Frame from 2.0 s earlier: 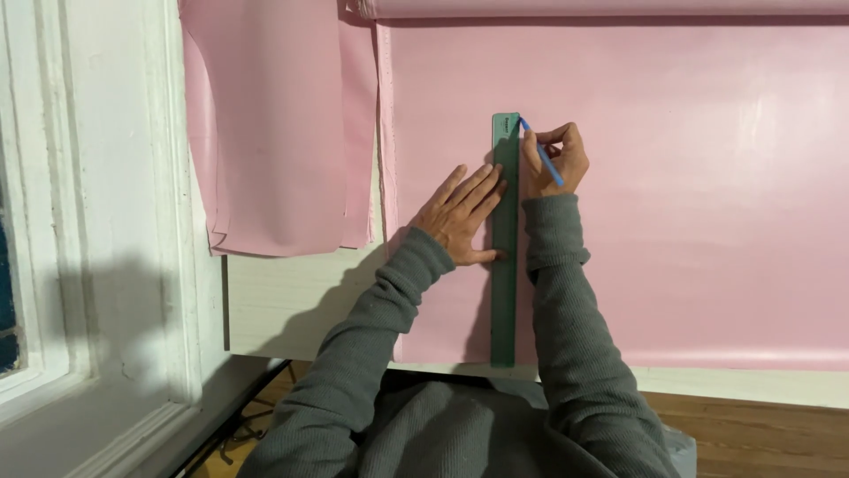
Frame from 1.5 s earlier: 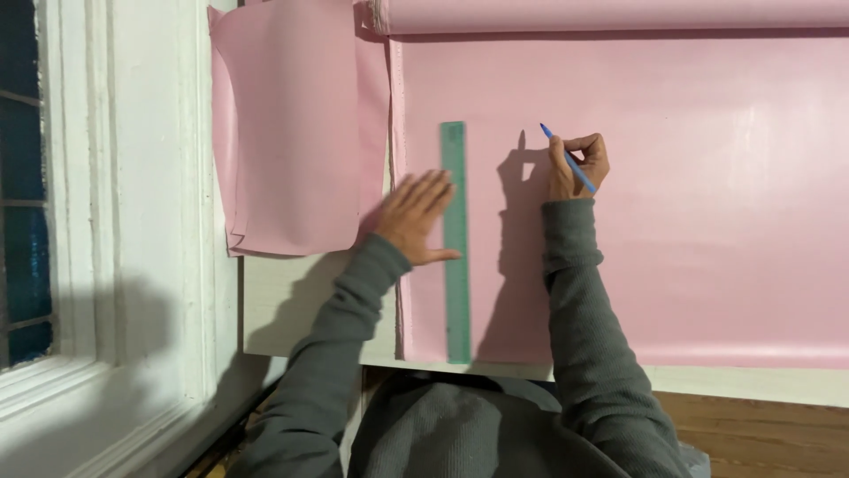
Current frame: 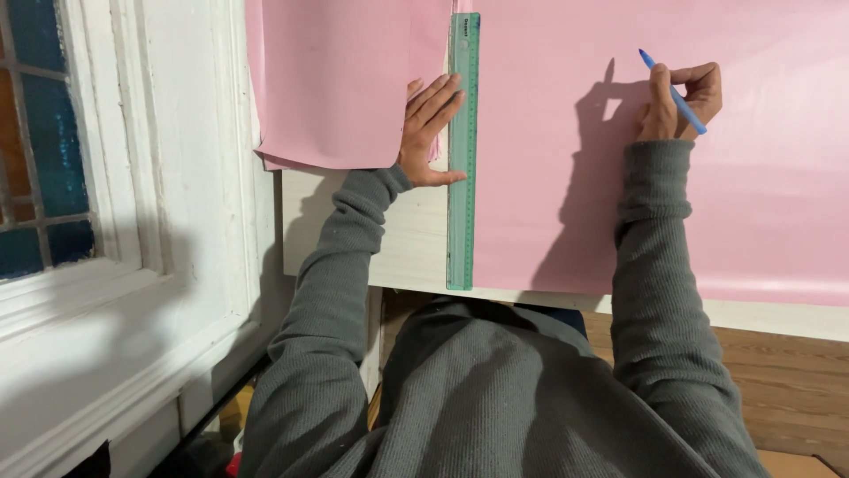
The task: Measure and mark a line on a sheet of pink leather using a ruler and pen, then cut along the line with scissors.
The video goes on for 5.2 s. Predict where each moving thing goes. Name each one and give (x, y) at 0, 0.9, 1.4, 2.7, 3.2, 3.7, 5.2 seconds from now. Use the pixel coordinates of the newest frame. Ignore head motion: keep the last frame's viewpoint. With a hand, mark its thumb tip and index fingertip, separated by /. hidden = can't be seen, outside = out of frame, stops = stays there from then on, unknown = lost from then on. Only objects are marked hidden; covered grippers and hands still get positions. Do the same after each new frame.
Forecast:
green transparent straight ruler: (462, 151) (463, 153) (461, 154) outside outside outside outside
blue ballpoint pen: (673, 92) (510, 50) (509, 52) outside outside outside outside
left hand: (467, 177)/(461, 91) (466, 173)/(460, 90) (465, 175)/(459, 91) (813, 339)/(822, 282) outside outside outside
right hand: (665, 62)/(678, 83) (498, 23)/(513, 37) (495, 26)/(512, 39) outside outside outside outside

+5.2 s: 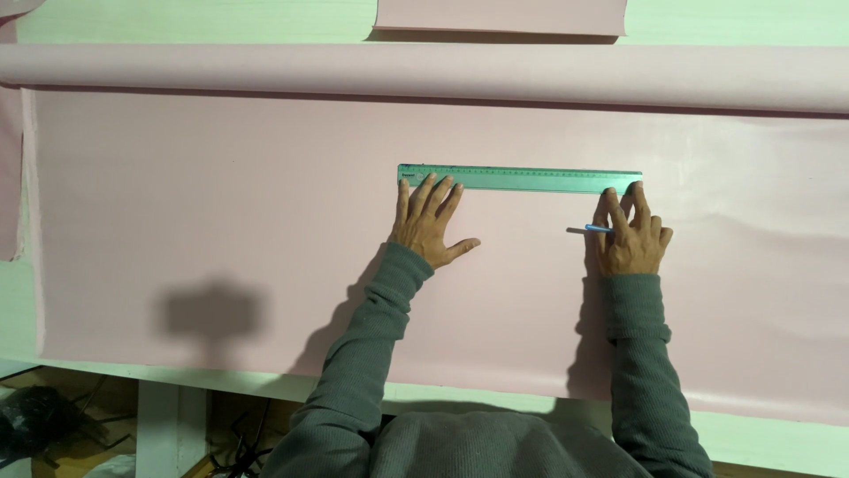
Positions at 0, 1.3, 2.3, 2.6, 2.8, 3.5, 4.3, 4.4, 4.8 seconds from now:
green transparent straight ruler: (520, 179) (520, 180) (514, 181) (482, 192) (472, 184) (502, 160) (499, 157) stops
blue ballpoint pen: (604, 230) (470, 159) (798, 233) (672, 223) (578, 223) (601, 196) stops
left hand: (478, 243)/(458, 186) (466, 247)/(449, 200) (472, 242)/(452, 187) (442, 247)/(423, 196) (430, 241)/(412, 190) (457, 227)/(438, 166) stops
right hand: (600, 224)/(611, 191) (458, 162)/(462, 154) (779, 224)/(782, 223) (665, 224)/(664, 225) (586, 221)/(584, 208) (620, 201)/(607, 175) stops

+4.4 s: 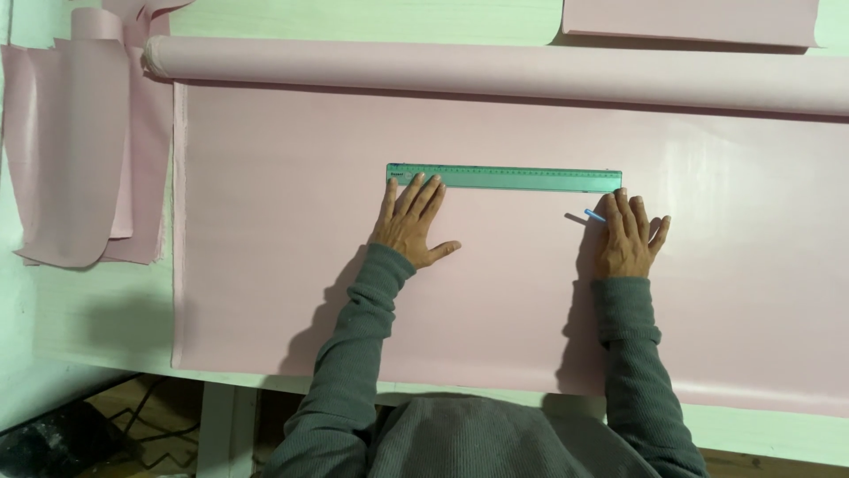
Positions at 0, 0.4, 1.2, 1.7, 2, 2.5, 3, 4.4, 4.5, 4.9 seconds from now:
green transparent straight ruler: (504, 178) (502, 177) (502, 179) (505, 178) (505, 183) (397, 214) (306, 185) (277, 174) stops
blue ballpoint pen: (602, 219) (601, 217) (430, 152) (553, 161) (750, 198) (576, 232) (400, 214) (373, 205) stops
left hand: (459, 246)/(440, 186) (458, 245)/(439, 184) (454, 249)/(425, 208) (458, 245)/(441, 183) (460, 249)/(441, 188) (359, 272)/(335, 222) (268, 241)/(251, 191) (252, 227)/(226, 178) stops
right hand: (617, 223)/(610, 194) (617, 222)/(610, 194) (423, 153)/(428, 146) (544, 167)/(549, 158) (732, 189)/(733, 188) (579, 238)/(576, 240) (416, 217)/(409, 203) (384, 203)/(380, 196) stops

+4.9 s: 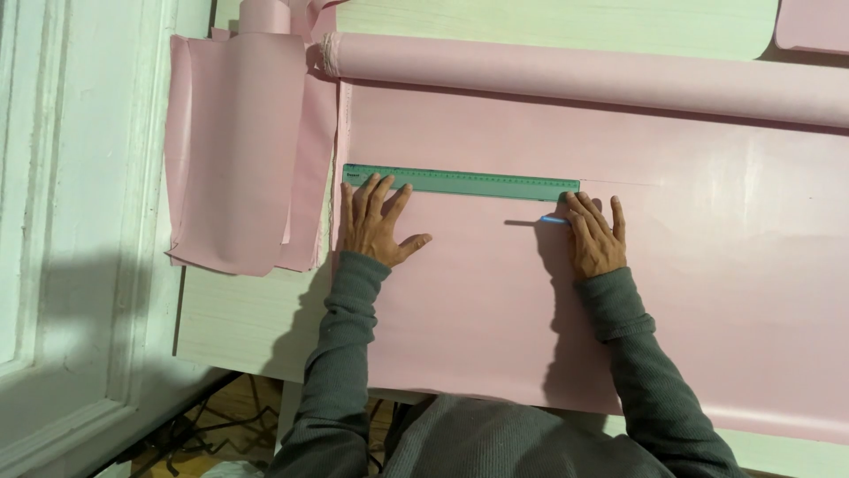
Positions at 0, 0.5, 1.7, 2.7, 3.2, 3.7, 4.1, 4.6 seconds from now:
green transparent straight ruler: (460, 183) (459, 181) (461, 182) (467, 225) (466, 223) (468, 225) (492, 264) (593, 336)
blue ballpoint pen: (560, 220) (549, 193) (636, 172) (585, 215) (589, 212) (606, 217) (690, 312) (764, 405)
left hand: (431, 238)/(406, 185) (429, 236)/(404, 182) (432, 236)/(407, 183) (423, 269)/(405, 226) (423, 268)/(404, 224) (423, 269)/(404, 226) (450, 306)/(436, 260) (544, 377)/(535, 330)
right hand: (579, 220)/(569, 210) (539, 196)/(541, 192) (624, 177)/(626, 169) (582, 198)/(593, 211) (586, 193)/(597, 208) (601, 198)/(609, 209) (694, 296)/(709, 299) (755, 382)/(765, 381)

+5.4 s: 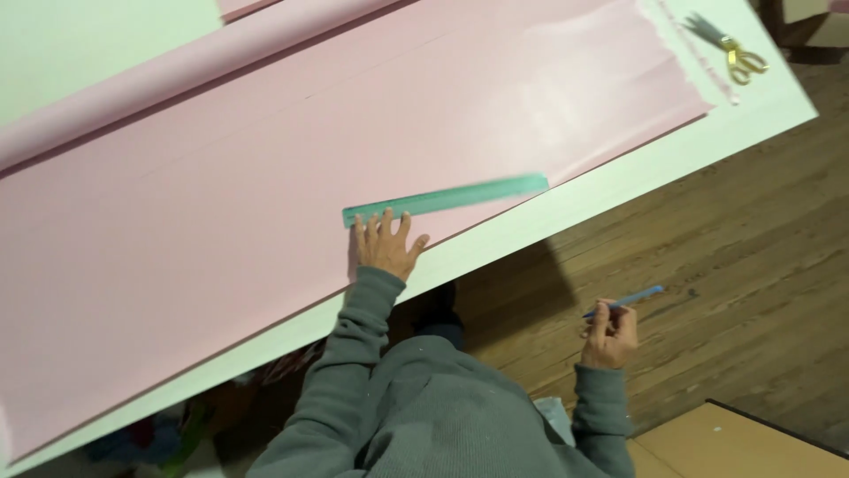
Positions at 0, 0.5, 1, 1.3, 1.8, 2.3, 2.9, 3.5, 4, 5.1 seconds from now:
green transparent straight ruler: (446, 199) (495, 74) (530, 24) (533, 20) (540, 12) (541, 12) (538, 12) (524, 17) stops
blue ballpoint pen: (625, 301) (672, 162) (627, 24) (608, 8) outside outside outside (458, 29) (460, 30) (460, 5)
left hand: (426, 238)/(405, 213) (495, 131)/(460, 102) (526, 75)/(496, 49) (527, 75)/(500, 50) (529, 75)/(501, 50) (526, 78)/(499, 53) (533, 68)/(502, 42) (518, 88)/(483, 79) (519, 87)/(485, 81) (519, 87)/(481, 67)
right hand: (604, 304)/(604, 302) (663, 172)/(656, 176) (641, 25)/(636, 16) (628, 8)/(620, 5) outside outside outside (442, 53)/(451, 41) (440, 51)/(449, 41) (437, 21)/(451, 14)

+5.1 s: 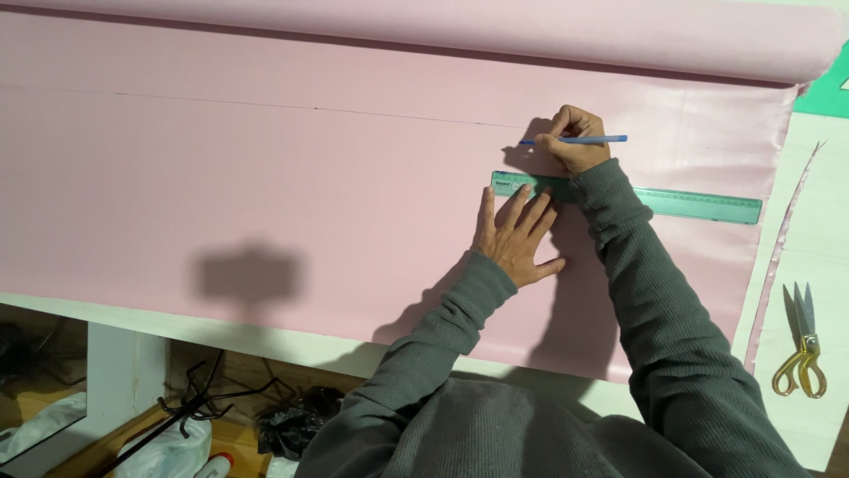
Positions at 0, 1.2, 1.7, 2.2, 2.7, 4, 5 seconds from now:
green transparent straight ruler: (625, 198) (625, 198) (623, 197) (623, 197) (623, 196) (612, 343) (619, 353)
blue ballpoint pen: (574, 139) (557, 157) (544, 165) (545, 165) (545, 163) (718, 428) (743, 434)
left hand: (564, 263)/(551, 208) (562, 266)/(545, 214) (561, 267)/(544, 216) (561, 267)/(545, 216) (561, 267)/(544, 217) (525, 360)/(548, 345) (522, 360)/(545, 347)
right hand: (539, 136)/(557, 141) (523, 157)/(540, 154) (508, 172)/(524, 167) (507, 170)/(525, 166) (509, 167)/(525, 163) (702, 389)/(734, 371) (742, 392)/(744, 374)

